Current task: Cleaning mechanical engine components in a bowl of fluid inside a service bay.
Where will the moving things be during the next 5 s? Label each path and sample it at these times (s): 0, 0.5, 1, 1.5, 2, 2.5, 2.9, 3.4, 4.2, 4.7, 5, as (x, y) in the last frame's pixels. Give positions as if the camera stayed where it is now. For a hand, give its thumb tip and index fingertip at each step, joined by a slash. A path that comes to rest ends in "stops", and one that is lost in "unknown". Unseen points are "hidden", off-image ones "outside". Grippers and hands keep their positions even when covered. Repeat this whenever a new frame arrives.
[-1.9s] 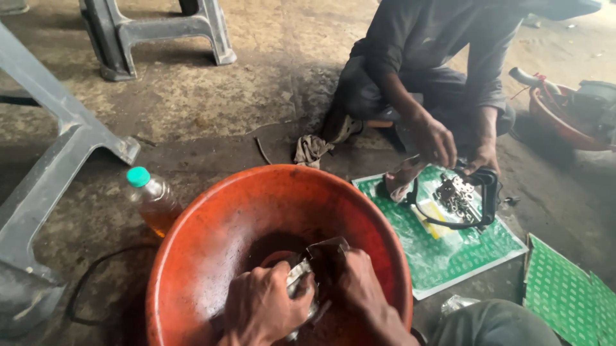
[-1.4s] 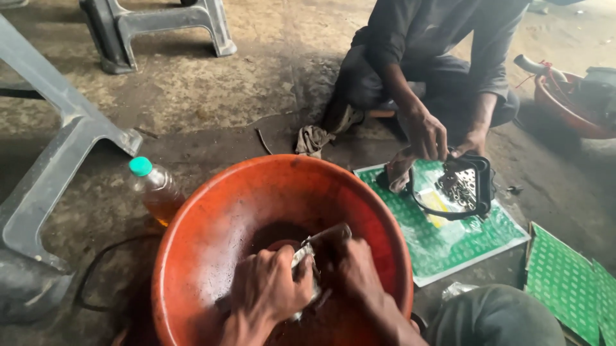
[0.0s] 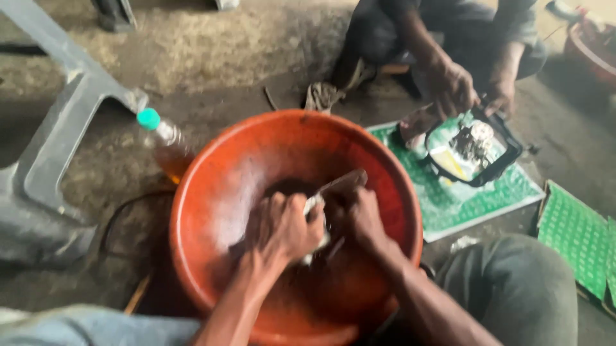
silver metal engine cover: (306, 227) (299, 236) (294, 232) (305, 227) (298, 234) (298, 234) (296, 236) (299, 238) (303, 234) stops
flat steel scraper blade: (342, 184) (331, 193) (344, 189) (337, 189) (340, 193) (336, 189) (354, 181) (338, 204) (350, 206) (336, 205) (343, 207)
left hand: (318, 205)/(305, 213) (312, 213)/(294, 228) (302, 198)/(289, 213) (310, 190)/(294, 212) (303, 194)/(289, 222) (311, 196)/(293, 216) (305, 198)/(290, 223) (307, 205)/(292, 226) (312, 202)/(298, 220) stops
right hand: (328, 205)/(327, 198) (326, 202)/(323, 198) (330, 204)/(332, 201) (325, 211)/(321, 205) (330, 200)/(331, 205) (326, 197)/(326, 197) (338, 190)/(335, 190) (324, 212)/(325, 212) (327, 205)/(326, 204) (321, 208)/(322, 208) (324, 206)/(325, 210)

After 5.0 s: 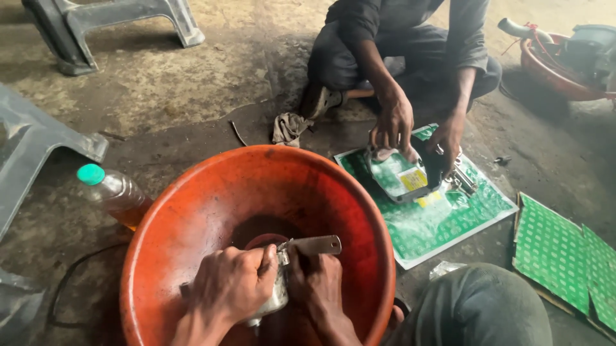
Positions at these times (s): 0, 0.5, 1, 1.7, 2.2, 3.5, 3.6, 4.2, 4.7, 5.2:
silver metal engine cover: (267, 288) (265, 282) (263, 283) (263, 283) (262, 284) (262, 288) (263, 290) (261, 290) (264, 291) (254, 286)
flat steel scraper blade: (314, 245) (311, 248) (314, 247) (300, 238) (303, 236) (309, 236) (305, 235) (299, 241) (308, 244) (333, 243)
left hand: (274, 249)/(262, 268) (270, 245)/(257, 262) (269, 243)/(256, 266) (269, 242)/(258, 261) (269, 244)/(254, 268) (272, 249)/(257, 272) (271, 250)/(258, 272) (271, 249)/(258, 264) (273, 251)/(261, 267) (250, 248)/(238, 275)
right hand: (292, 246)/(294, 250) (289, 250)/(290, 245) (289, 244)/(289, 246) (286, 251)/(286, 251) (287, 244)/(288, 239) (284, 247)/(283, 249) (286, 244)/(286, 253) (285, 250)/(285, 256) (288, 255)/(280, 251) (312, 252)/(316, 256)

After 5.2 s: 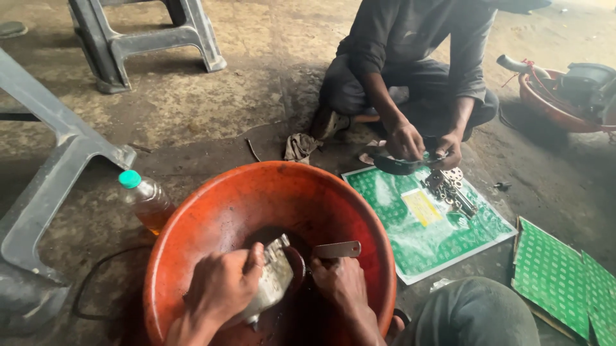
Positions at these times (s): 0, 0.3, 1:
silver metal engine cover: (265, 282) (210, 253) (201, 255)
flat steel scraper blade: (336, 250) (310, 271) (251, 319)
left hand: (262, 248)/(250, 272) (174, 220)/(180, 260) (167, 214)/(161, 260)
right hand: (317, 257)/(320, 261) (283, 313)/(286, 307) (301, 304)/(296, 287)

